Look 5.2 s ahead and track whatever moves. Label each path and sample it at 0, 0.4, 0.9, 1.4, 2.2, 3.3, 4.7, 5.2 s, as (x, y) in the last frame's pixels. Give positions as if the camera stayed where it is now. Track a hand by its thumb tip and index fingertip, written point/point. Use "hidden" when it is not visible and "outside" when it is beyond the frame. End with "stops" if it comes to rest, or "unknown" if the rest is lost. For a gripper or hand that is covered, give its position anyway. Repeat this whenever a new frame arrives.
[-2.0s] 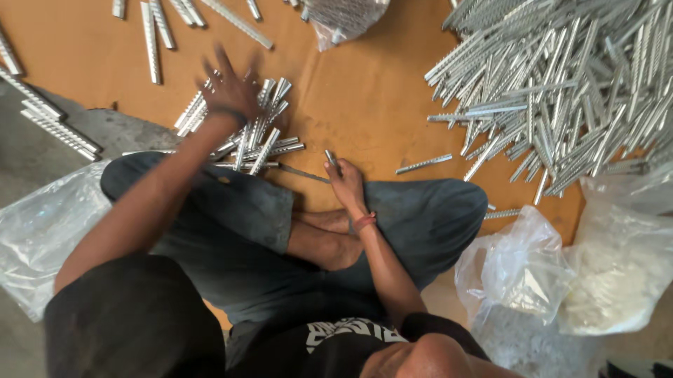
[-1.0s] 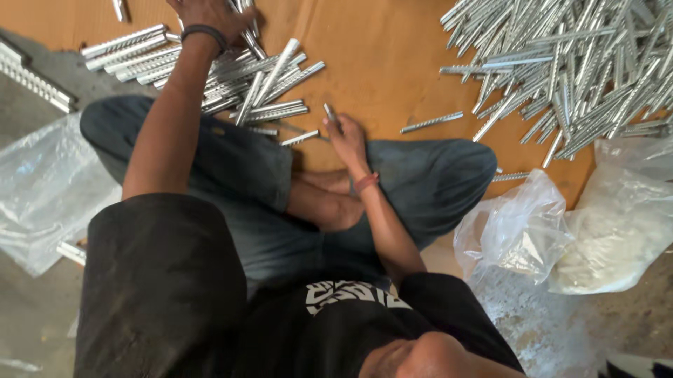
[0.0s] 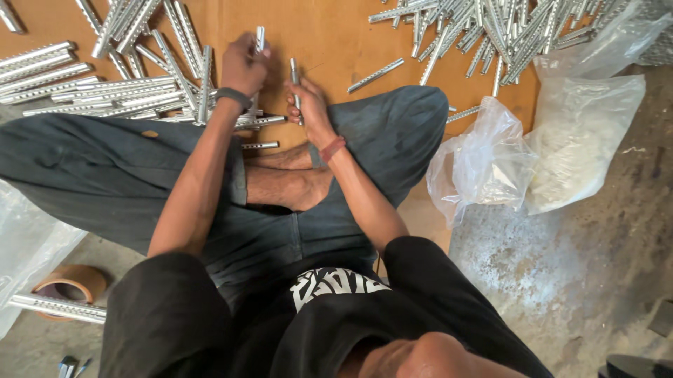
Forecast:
short grey metal rod tool: (297, 88) (301, 80) (294, 103) (285, 110) (287, 110) (280, 120) (279, 126) (287, 118)
perforated silver metal tube: (258, 69) (239, 47) (244, 41) hidden hidden hidden hidden hidden
left hand: (270, 50)/(266, 47) (278, 54)/(275, 56) (217, 14)/(242, 18) (293, 40)/(292, 42) (198, 20)/(218, 23) outside (199, 27)/(215, 31) (292, 60)/(286, 43)
right hand: (291, 83)/(288, 86) (294, 80)/(294, 78) (284, 96)/(278, 99) (289, 99)/(281, 110) (283, 106)/(286, 113) (284, 111)/(277, 126) (283, 111)/(277, 130) (291, 103)/(282, 116)

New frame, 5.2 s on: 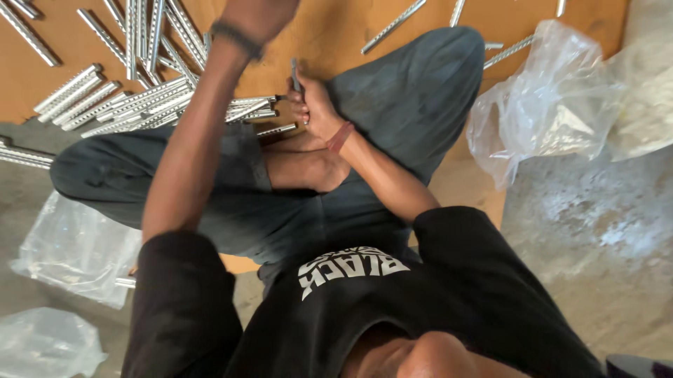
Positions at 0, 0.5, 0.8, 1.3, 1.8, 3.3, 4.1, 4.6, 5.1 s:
short grey metal rod tool: (298, 87) (284, 80) (284, 103) (283, 112) (281, 97) (292, 82) (279, 86) (275, 84) (266, 90)
perforated silver metal tube: hidden (212, 48) (224, 49) (197, 28) hidden hidden hidden hidden hidden
perforated silver metal tube: hidden hidden hidden hidden hidden (226, 56) (206, 8) hidden hidden
left hand: (288, 22)/(279, 3) (183, 14)/(197, 15) (172, 15)/(192, 10) outside outside (260, 54)/(253, 60) outside/(243, 4) (225, 49)/(219, 37) (162, 16)/(172, 17)
right hand: (299, 69)/(292, 86) (283, 73)/(283, 92) (273, 92)/(281, 101) (280, 93)/(281, 116) (282, 80)/(279, 100) (283, 81)/(286, 76) (280, 77)/(280, 98) (276, 75)/(277, 95) (262, 84)/(266, 99)

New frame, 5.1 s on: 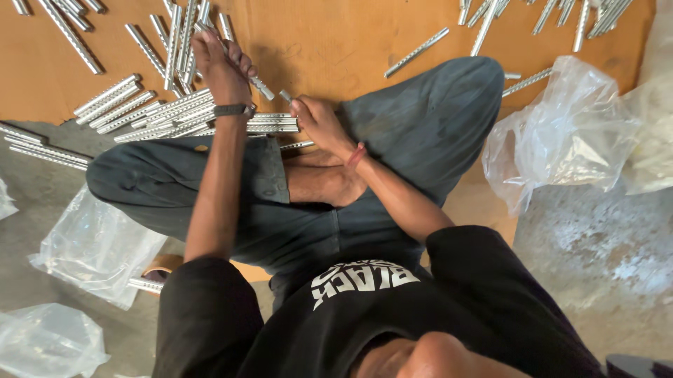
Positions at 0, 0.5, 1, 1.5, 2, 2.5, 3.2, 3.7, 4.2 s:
short grey metal rod tool: (297, 107) (298, 127) (296, 112) (305, 110) (306, 106) (304, 94) (313, 112) (309, 111) (288, 113)
perforated silver metal tube: hidden hidden hidden hidden (243, 72) (289, 68) (262, 73) (266, 66) (247, 67)
left hand: (209, 35)/(217, 37) (215, 47)/(235, 46) outside (243, 100)/(241, 95) (242, 77)/(245, 66) (284, 98)/(290, 96) (275, 83)/(273, 72) (281, 80)/(287, 73) (217, 37)/(238, 63)
right hand: (294, 102)/(295, 116) (295, 110)/(294, 129) (301, 120)/(297, 128) (306, 96)/(300, 113) (308, 92)/(301, 109) (308, 86)/(299, 104) (304, 107)/(310, 110) (305, 99)/(302, 117) (287, 104)/(289, 124)

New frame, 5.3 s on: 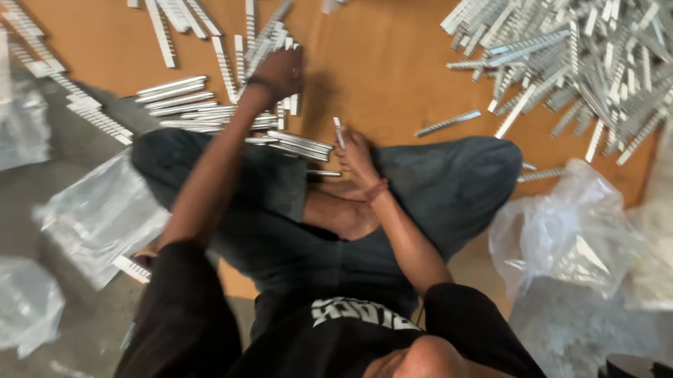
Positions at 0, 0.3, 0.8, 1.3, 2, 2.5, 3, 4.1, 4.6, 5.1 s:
short grey metal rod tool: (341, 139) (340, 139) (339, 139) (336, 147) (331, 157) (339, 151) (338, 148) (336, 166) (320, 183) (326, 171)
perforated silver metal tube: hidden hidden (265, 82) (298, 96) (294, 99) hidden hidden hidden hidden hidden
perforated silver metal tube: hidden hidden hidden hidden hidden hidden hidden (296, 123) (249, 63) hidden
left hand: (300, 80)/(295, 77) (270, 112)/(270, 105) (280, 86)/(278, 76) (275, 69)/(287, 60) (275, 71)/(286, 74) (438, 32)/(426, 35) (261, 108)/(256, 102) (328, 132)/(304, 136) (312, 101)/(304, 101) (487, 39)/(476, 41)
right hand: (344, 126)/(339, 143) (343, 128)/(338, 145) (342, 127)/(336, 144) (333, 140)/(334, 151) (336, 146)/(329, 161) (339, 150)/(332, 155) (339, 137)/(333, 151) (329, 149)/(330, 166) (319, 166)/(317, 187) (319, 159)/(318, 174)

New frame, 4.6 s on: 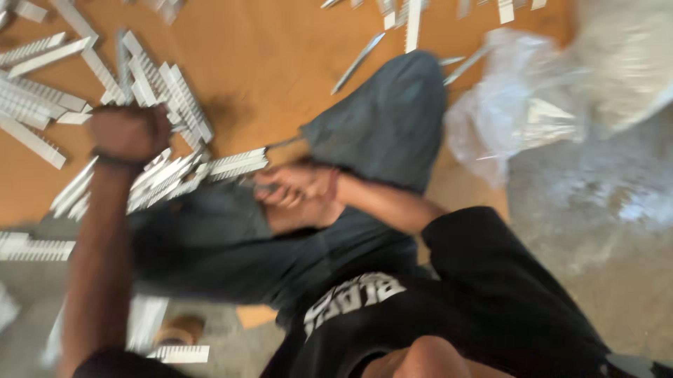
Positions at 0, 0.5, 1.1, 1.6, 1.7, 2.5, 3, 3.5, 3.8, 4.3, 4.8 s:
short grey metal rod tool: (265, 188) (265, 173) (268, 147) (253, 154) (253, 149) (276, 159) (265, 140) (266, 137) (263, 138) (260, 153) (264, 149)
perforated silver metal tube: hidden hidden hidden (188, 124) (189, 123) (214, 134) (219, 87) hidden hidden hidden hidden
left hand: (207, 117)/(201, 120) outside (192, 151)/(187, 146) (147, 109)/(169, 94) (156, 106)/(181, 95) (249, 135)/(238, 142) (267, 77)/(246, 92) (213, 97)/(203, 91) (190, 141)/(187, 140) (158, 107)/(175, 98) (164, 115)/(194, 116)
right hand: (253, 173)/(264, 193) (250, 166)/(259, 179) (259, 131)/(263, 149) (247, 152)/(253, 157) (247, 148)/(252, 151) (258, 146)/(263, 163) (259, 135)/(265, 147) (262, 133)/(264, 145) (259, 136)/(263, 148) (248, 154)/(258, 158) (248, 149)/(254, 147)

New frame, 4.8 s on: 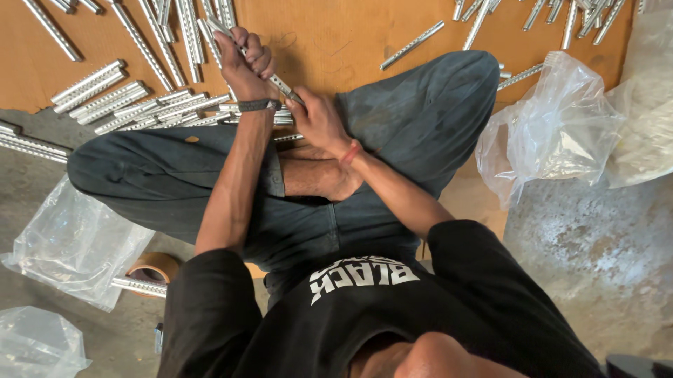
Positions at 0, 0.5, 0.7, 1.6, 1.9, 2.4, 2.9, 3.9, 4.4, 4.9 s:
short grey metal rod tool: (302, 105) (290, 111) (293, 106) (302, 99) (306, 102) (298, 95) (297, 104) (297, 111) (323, 87) (305, 79)
left hand: (212, 37)/(241, 48) (212, 27)/(238, 46) (211, 26)/(239, 44) (260, 26)/(266, 19) (223, 80)/(230, 82) (265, 79)/(271, 69) (270, 91)/(283, 73) unknown
right hand: (286, 99)/(292, 100) (288, 100)/(289, 120) (284, 104)/(292, 114) (302, 86)/(299, 105) (306, 85)/(300, 104) (291, 93)/(297, 109) (283, 98)/(293, 100) (295, 92)/(290, 113) (329, 68)/(318, 84) (308, 78)/(302, 94)

